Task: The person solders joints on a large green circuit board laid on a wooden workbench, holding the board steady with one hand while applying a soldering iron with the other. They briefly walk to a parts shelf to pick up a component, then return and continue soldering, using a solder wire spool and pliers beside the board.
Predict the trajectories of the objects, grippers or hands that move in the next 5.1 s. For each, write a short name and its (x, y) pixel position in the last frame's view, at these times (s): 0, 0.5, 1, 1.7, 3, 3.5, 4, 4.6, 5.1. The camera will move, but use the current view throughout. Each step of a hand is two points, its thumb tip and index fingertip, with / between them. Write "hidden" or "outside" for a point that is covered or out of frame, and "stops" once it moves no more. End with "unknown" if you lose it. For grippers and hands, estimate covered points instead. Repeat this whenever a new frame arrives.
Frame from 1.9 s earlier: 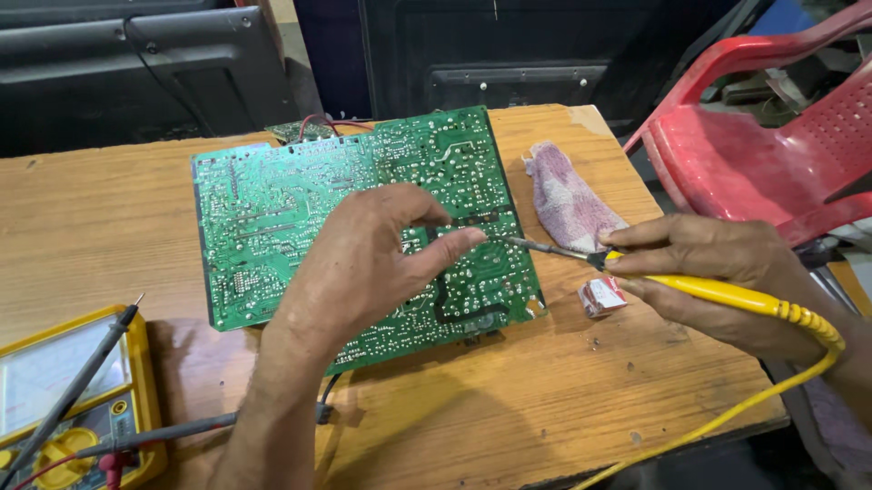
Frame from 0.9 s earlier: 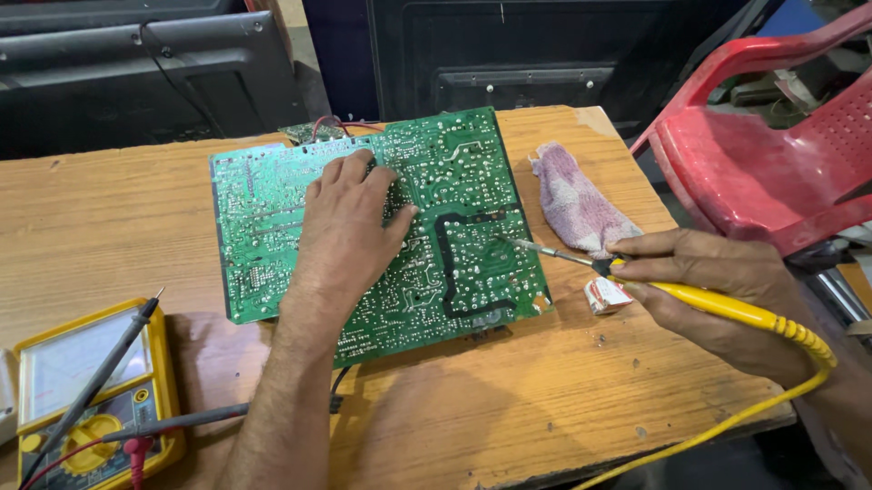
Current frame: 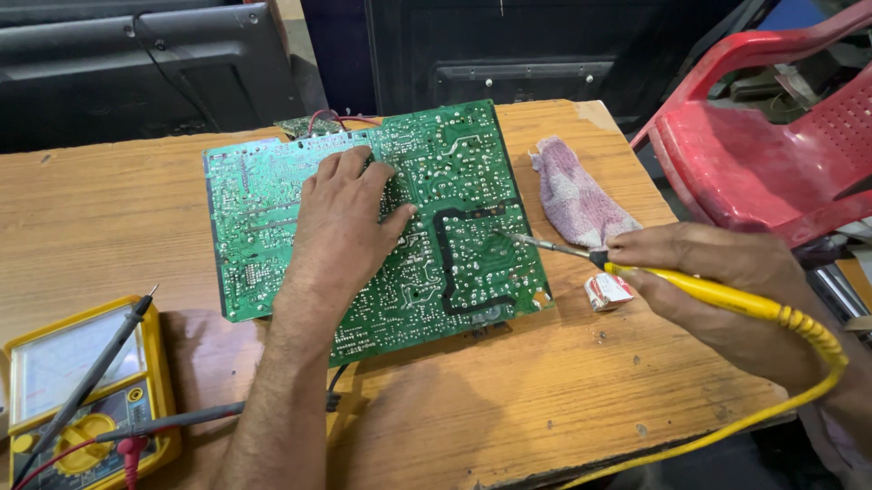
yellow soldering iron: (665, 275) (669, 269) (667, 268) (584, 325) outside outside outside hidden hidden
left hand: (410, 214)/(388, 174) (410, 214)/(387, 174) (410, 213)/(386, 176) (405, 192)/(390, 172) outside outside outside (610, 300)/(624, 274) (572, 241)/(576, 228)
right hand: (640, 284)/(622, 255) (642, 268)/(626, 247) (639, 269)/(624, 245) (561, 337)/(558, 315) outside unknown

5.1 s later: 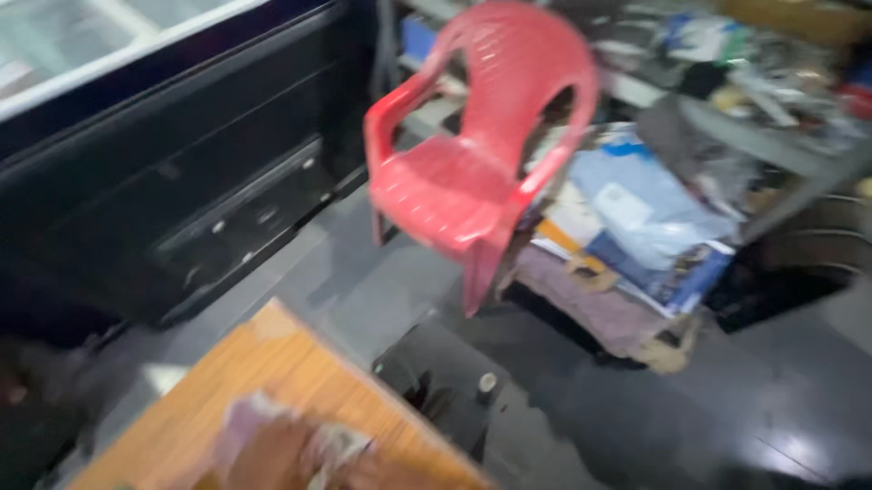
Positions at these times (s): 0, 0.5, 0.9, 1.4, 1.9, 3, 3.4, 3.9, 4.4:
small white spool of copper braid: hidden hidden hidden hidden hidden outside outside outside (732, 48)
left hand: (326, 436)/(324, 416) (385, 443)/(380, 427) (526, 349)/(522, 335) (825, 15)/(817, 6) outside outside outside outside (744, 33)/(731, 43)
right hand: outside/(325, 473) (561, 458)/(553, 444) (786, 384)/(776, 372) outside outside outside outside outside (814, 24)/(806, 14)

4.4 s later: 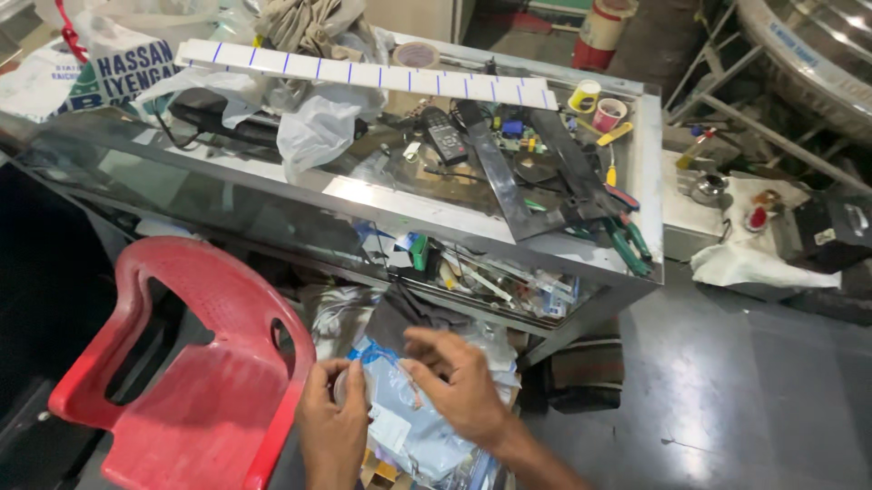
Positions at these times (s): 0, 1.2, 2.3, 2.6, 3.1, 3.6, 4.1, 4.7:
cutting pliers with red and blue handles: (613, 195) (615, 190) (429, 317) outside outside outside outside outside
small white spool of copper braid: (346, 388) (484, 331) (260, 449) outside hidden hidden outside outside
left hand: (355, 364)/(351, 368) (516, 315)/(515, 325) (279, 419)/(279, 415) outside unknown
right hand: (407, 367)/(410, 329) (602, 190)/(602, 178) (437, 343)/(422, 313) outside outside outside outside outside

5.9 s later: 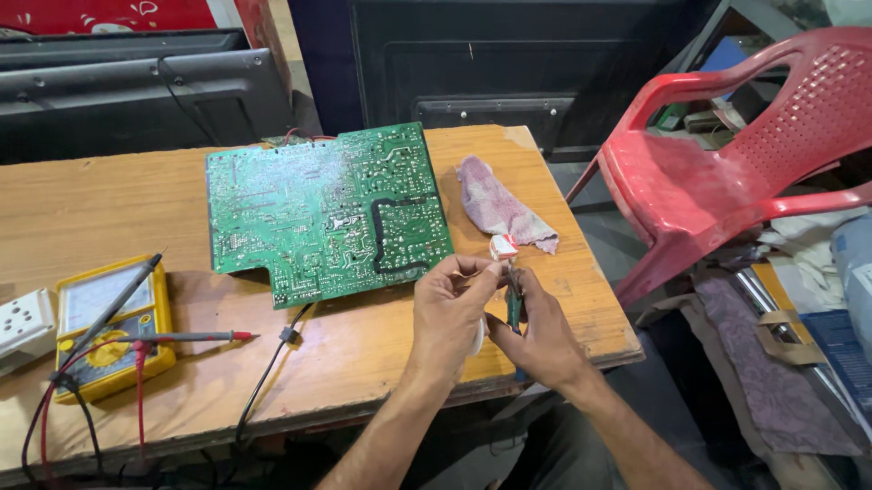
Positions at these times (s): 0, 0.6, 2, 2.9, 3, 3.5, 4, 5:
cutting pliers with red and blue handles: (514, 302) (537, 283) (527, 297) (529, 267) (533, 260) stops
small white spool of copper braid: (476, 335) (502, 297) (477, 310) (327, 285) (303, 291) (107, 378) outside outside
left hand: (492, 266)/(496, 268) (518, 236)/(523, 241) (502, 257)/(506, 263) (337, 221)/(339, 223) (313, 223)/(317, 224) (249, 253)/(253, 250) outside outside
right hand: (486, 320)/(501, 277) (514, 282)/(523, 264) (502, 309)/(501, 289) (500, 224)/(527, 205) (499, 223)/(519, 205) (377, 246)/(375, 234) (15, 385)/outside outside

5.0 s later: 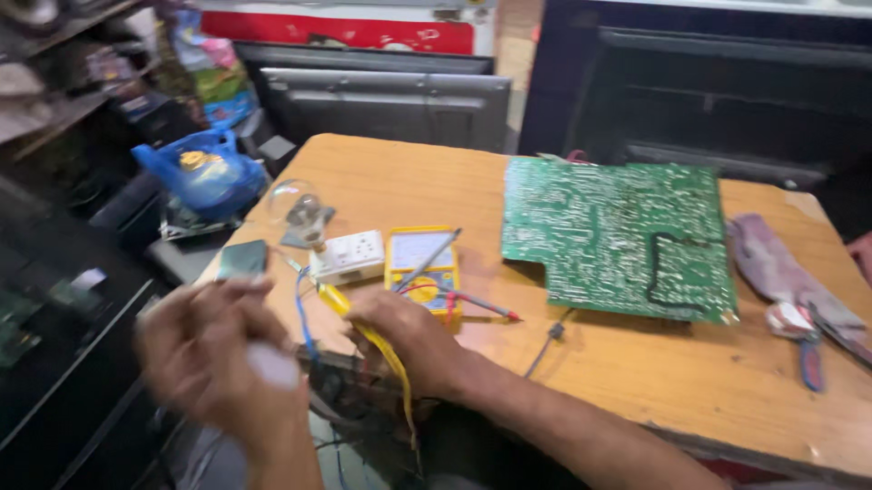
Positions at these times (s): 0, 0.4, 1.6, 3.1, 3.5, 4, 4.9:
yellow soldering iron: (335, 299) (589, 343) (796, 377) (832, 375) (833, 366) (816, 367) (838, 357)
small white spool of copper braid: (270, 367) (438, 319) hidden hidden hidden hidden hidden
left hand: (207, 282)/(240, 263) (431, 251)/(432, 250) (688, 255)/(677, 254) (687, 261)/(676, 260) (689, 264)/(682, 253) (677, 273)/(666, 262) (692, 259)/(679, 257)
right hand: (362, 352)/(352, 318) (618, 377)/(627, 362) (800, 389)/(810, 362) (829, 393)/(840, 373) (844, 378)/(856, 363) (822, 378)/(832, 360) (847, 372)/(851, 350)

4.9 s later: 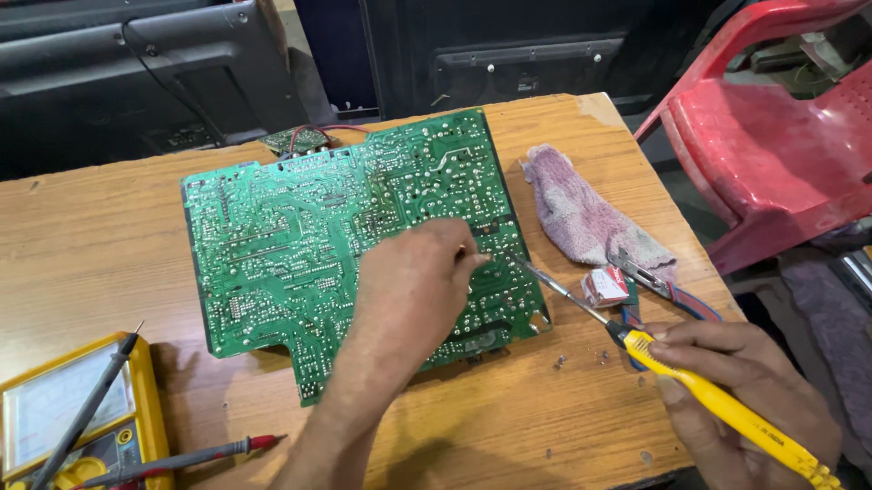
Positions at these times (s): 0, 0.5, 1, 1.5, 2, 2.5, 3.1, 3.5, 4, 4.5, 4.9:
yellow soldering iron: (654, 357) (636, 351) (634, 343) (625, 335) (613, 339) (603, 341) (612, 338) (616, 347) (620, 348) (609, 347) (596, 349)
left hand: (478, 257)/(463, 258) (479, 262)/(461, 258) (478, 262)/(462, 259) (477, 262)/(464, 259) (465, 270)/(462, 263) (466, 270)/(463, 263) (469, 266)/(462, 263) (474, 259)/(458, 259) stops
right hand: (666, 375)/(665, 350) (651, 378)/(639, 346) (647, 365)/(633, 333) (642, 368)/(616, 326) (619, 372)/(599, 327) (600, 365)/(588, 319) (611, 361)/(597, 314) (611, 363)/(597, 323) (610, 362)/(596, 323) (603, 358)/(588, 321) (598, 365)/(579, 323)

